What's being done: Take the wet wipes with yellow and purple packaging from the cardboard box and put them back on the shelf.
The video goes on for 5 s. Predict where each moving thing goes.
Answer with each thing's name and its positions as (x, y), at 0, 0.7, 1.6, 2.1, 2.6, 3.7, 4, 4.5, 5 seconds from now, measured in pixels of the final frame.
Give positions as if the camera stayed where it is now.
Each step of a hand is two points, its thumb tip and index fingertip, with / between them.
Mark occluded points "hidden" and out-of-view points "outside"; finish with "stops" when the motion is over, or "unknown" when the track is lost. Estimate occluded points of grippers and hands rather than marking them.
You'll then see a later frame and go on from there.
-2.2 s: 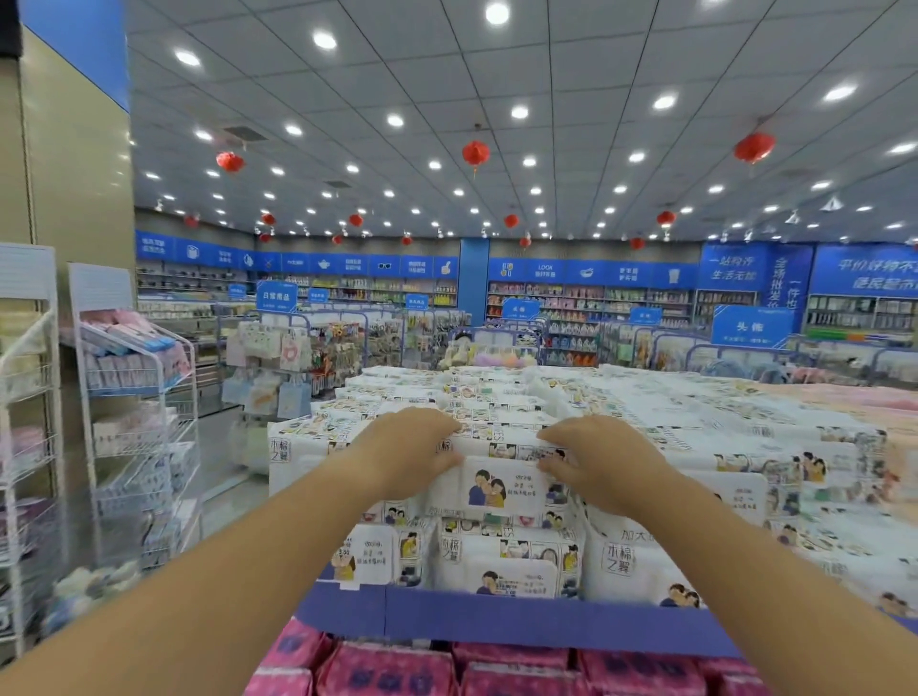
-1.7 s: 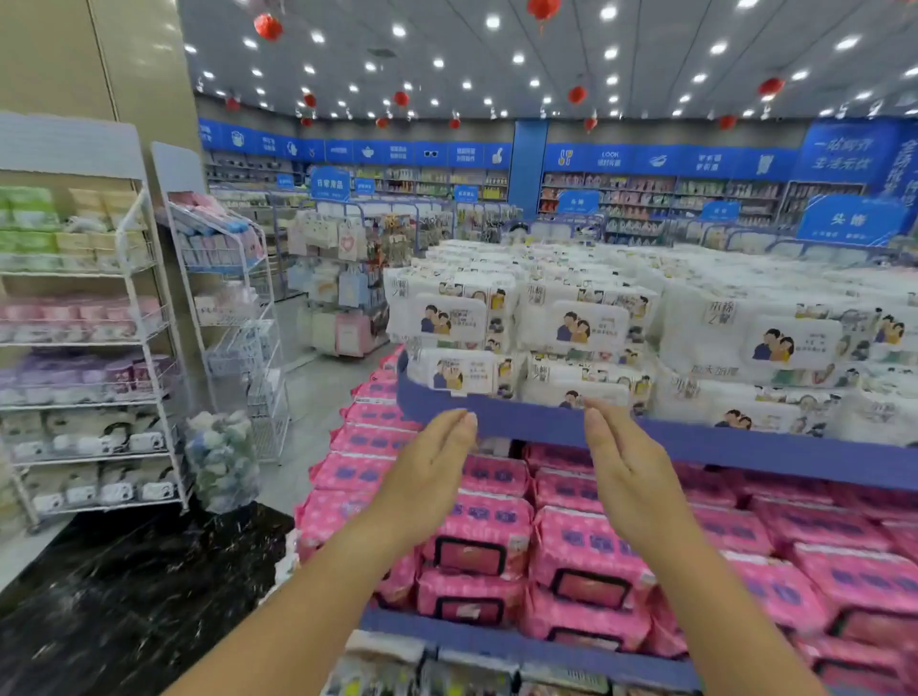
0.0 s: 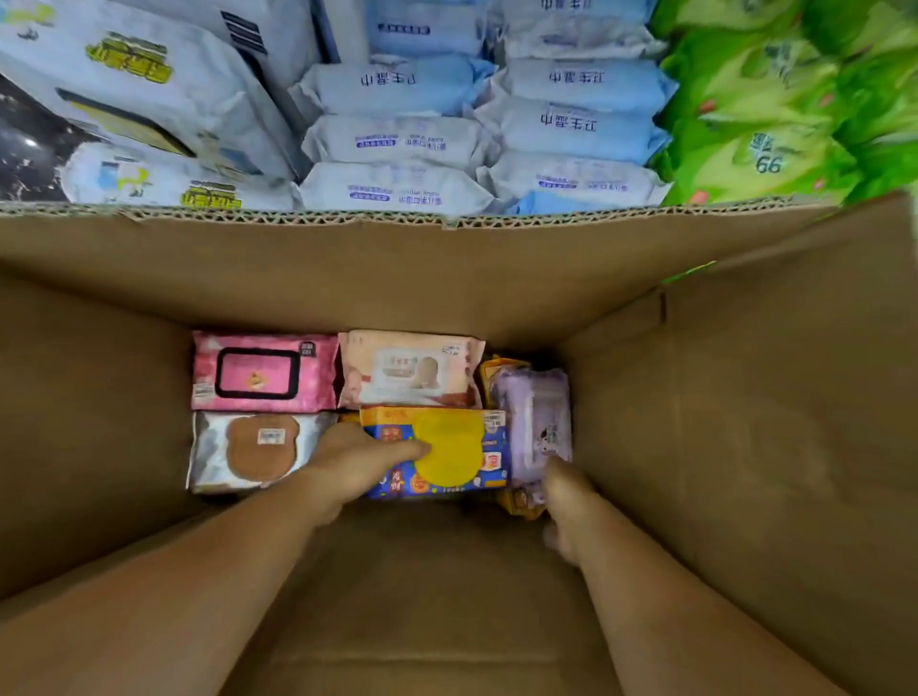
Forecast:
blue wipes pack with yellow lid: (435, 451) (359, 439) hidden hidden hidden hidden hidden hidden hidden
purple wipes pack: (535, 423) (522, 404) hidden hidden hidden hidden hidden hidden hidden
left hand: (427, 450)/(405, 445) (347, 440)/(341, 427) unknown
right hand: (541, 463)/(535, 477) (534, 394)/(515, 401) unknown

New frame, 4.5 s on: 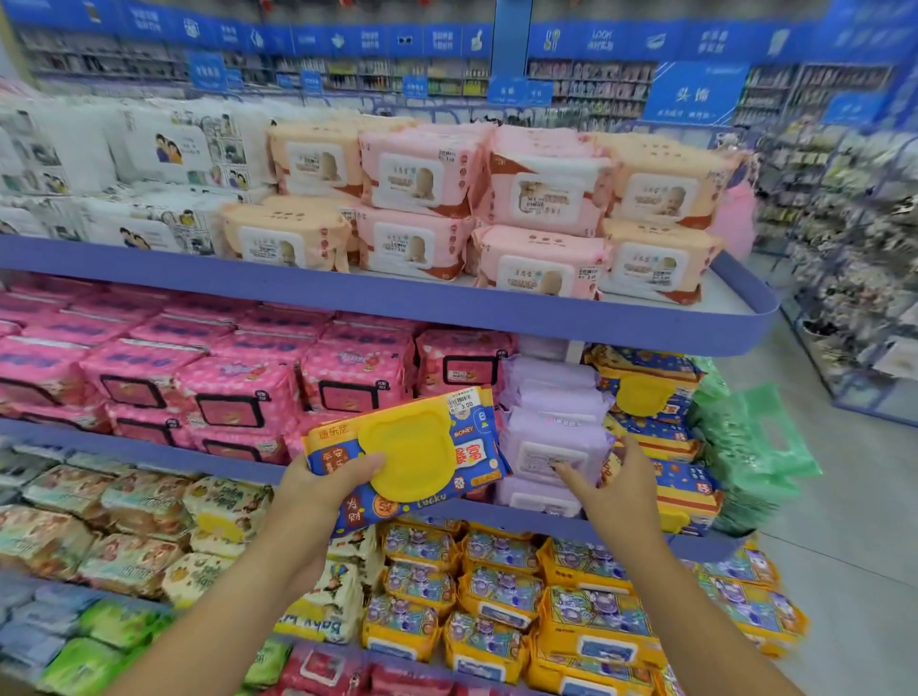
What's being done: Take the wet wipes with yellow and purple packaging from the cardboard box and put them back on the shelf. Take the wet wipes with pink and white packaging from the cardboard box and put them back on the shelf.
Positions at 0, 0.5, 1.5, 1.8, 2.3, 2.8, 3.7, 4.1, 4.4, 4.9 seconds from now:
blue wipes pack with yellow lid: (407, 456) (498, 521) (778, 432) (728, 400) (695, 407) (698, 409) (694, 446) hidden hidden hidden
left hand: (392, 458)/(375, 438) (473, 552)/(465, 521) (706, 420)/(683, 389) (679, 416)/(667, 384) (628, 417)/(625, 377) (626, 413)/(622, 379) (362, 608)/(355, 578) outside outside outside
right hand: (561, 460)/(621, 433) (530, 514)/(555, 484) (812, 448)/(793, 414) (743, 433)/(736, 410) (704, 430)/(715, 408) (701, 428)/(711, 406) (486, 574)/(484, 542) outside/(22, 690) outside outside

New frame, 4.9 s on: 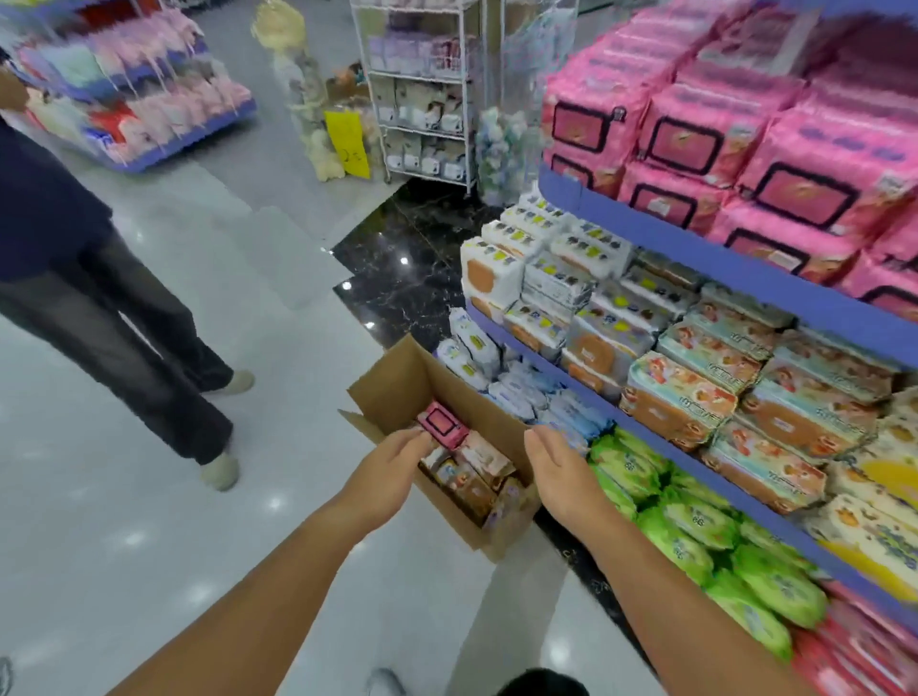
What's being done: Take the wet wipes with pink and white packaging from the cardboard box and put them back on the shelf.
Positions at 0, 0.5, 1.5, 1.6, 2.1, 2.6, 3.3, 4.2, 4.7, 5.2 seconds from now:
pink wipes pack with black-rimmed lid: (442, 423) (442, 423) (445, 429) (446, 428) (449, 420) (396, 342) (450, 81) outside outside outside
peach wipes pack with white lid: (486, 458) (486, 458) (479, 452) (480, 452) (481, 446) (446, 389) (452, 126) outside hidden hidden
left hand: (425, 428)/(432, 430) (424, 374)/(426, 383) (444, 424)/(433, 424) (446, 427)/(438, 426) (449, 419)/(443, 416) (390, 331)/(394, 328) (377, 22)/(444, 60) outside unknown
right hand: (527, 430)/(528, 424) (481, 407)/(483, 415) (480, 452)/(485, 459) (481, 451)/(486, 457) (480, 442)/(493, 449) (450, 391)/(467, 397) (441, 135)/(528, 159) outside unknown

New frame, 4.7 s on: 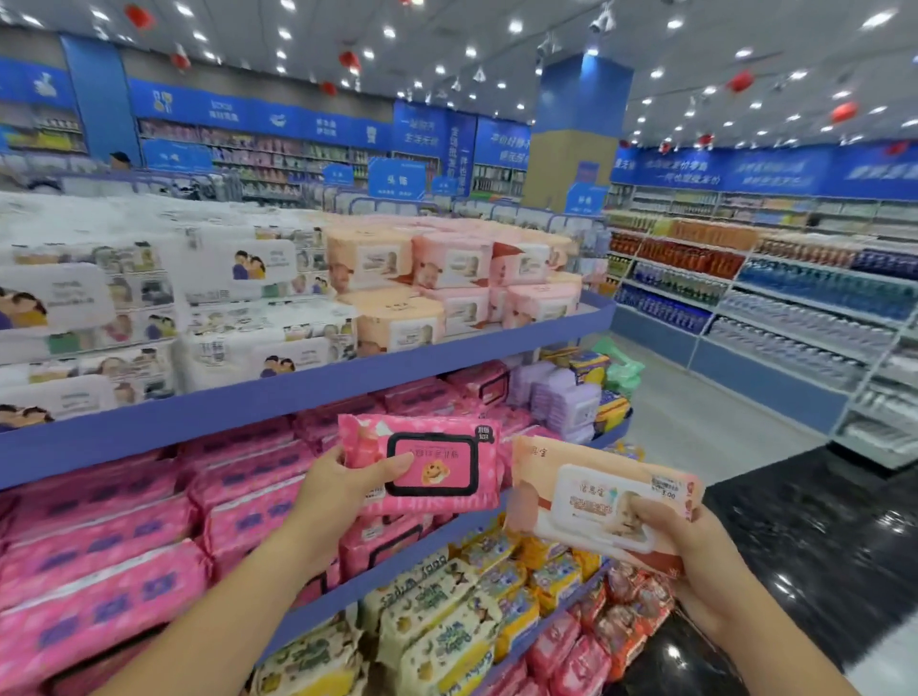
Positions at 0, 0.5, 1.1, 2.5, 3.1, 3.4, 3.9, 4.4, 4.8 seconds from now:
pink wipes pack with black-rimmed lid: (422, 464) (497, 443) (480, 415) (481, 451) stops
peach wipes pack with white lid: (602, 502) (660, 432) (623, 403) (585, 391) (565, 344) (524, 290) (409, 262) (398, 266) (405, 267)
left hand: (421, 452)/(396, 448) (531, 428)/(468, 418) (528, 410)/(492, 372) (509, 447)/(493, 412) (557, 347)/(516, 348) (515, 297)/(475, 299) (390, 274)/(373, 259) (381, 282)/(363, 270) (408, 269)/(397, 278)
right hand: (621, 514)/(617, 482) (674, 423)/(657, 414) (638, 396)/(616, 388) (610, 390)/(568, 388) (591, 343)/(559, 335) (550, 286)/(524, 280) (423, 262)/(427, 258) (416, 272)/(419, 254) (458, 276)/(444, 289)

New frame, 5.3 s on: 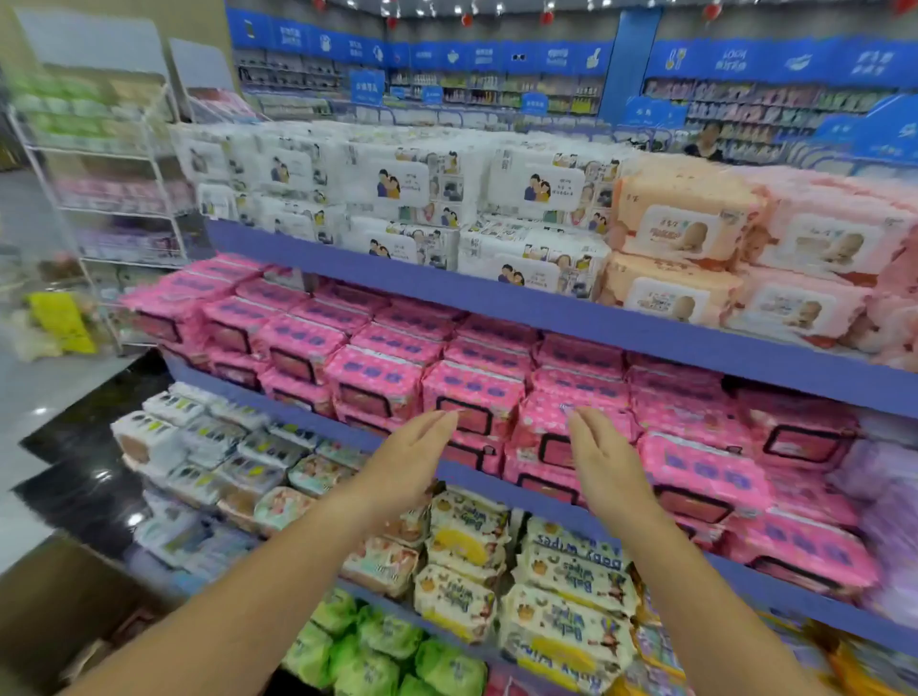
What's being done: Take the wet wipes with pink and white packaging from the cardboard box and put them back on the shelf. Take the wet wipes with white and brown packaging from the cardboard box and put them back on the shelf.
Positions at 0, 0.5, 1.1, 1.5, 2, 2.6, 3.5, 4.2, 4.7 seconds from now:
white wipes pack with brown lid: hidden (119, 689) (119, 689) (119, 689) (119, 689) (103, 695) (89, 627) outside outside
colorful bear wipes pack with brown lid: hidden outside outside outside outside outside (121, 649) outside outside
left hand: (441, 412)/(441, 402) outside outside (35, 571)/(36, 595) (97, 658)/(109, 642) (77, 692)/(94, 668) (66, 621)/(73, 595) outside outside
right hand: (559, 415)/(563, 402) (108, 570)/(156, 545) (30, 592)/(67, 588) (90, 606)/(113, 614) (141, 674)/(175, 658) outside/(166, 689) (106, 647)/(137, 633) outside/(30, 456) outside/(18, 405)

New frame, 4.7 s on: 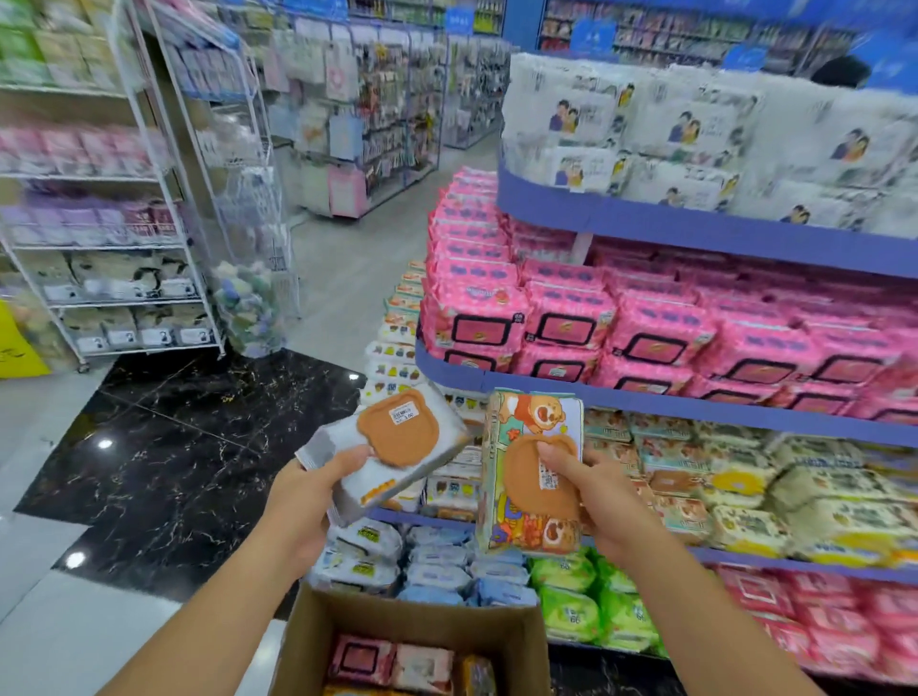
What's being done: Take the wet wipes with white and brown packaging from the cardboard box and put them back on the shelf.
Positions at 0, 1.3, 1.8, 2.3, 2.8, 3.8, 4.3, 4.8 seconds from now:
white wipes pack with brown lid: (387, 445) (438, 467) (466, 490) (473, 490) (464, 495) (431, 509) stops
colorful bear wipes pack with brown lid: (532, 471) (544, 440) (550, 438) (550, 438) (550, 438) (547, 439) (554, 450) (597, 476)
left hand: (364, 454)/(365, 435) (445, 435)/(437, 432) (470, 464)/(461, 457) (459, 473)/(459, 414) (442, 494)/(433, 450) (504, 436)/(501, 431) (557, 446)/(554, 451) (595, 420)/(555, 404)
right hand: (537, 455)/(536, 451) (558, 414)/(553, 435) (486, 454)/(493, 466) (465, 485)/(478, 436) (463, 493)/(474, 451) (548, 453)/(546, 463) (566, 438)/(574, 454) (626, 487)/(629, 465)

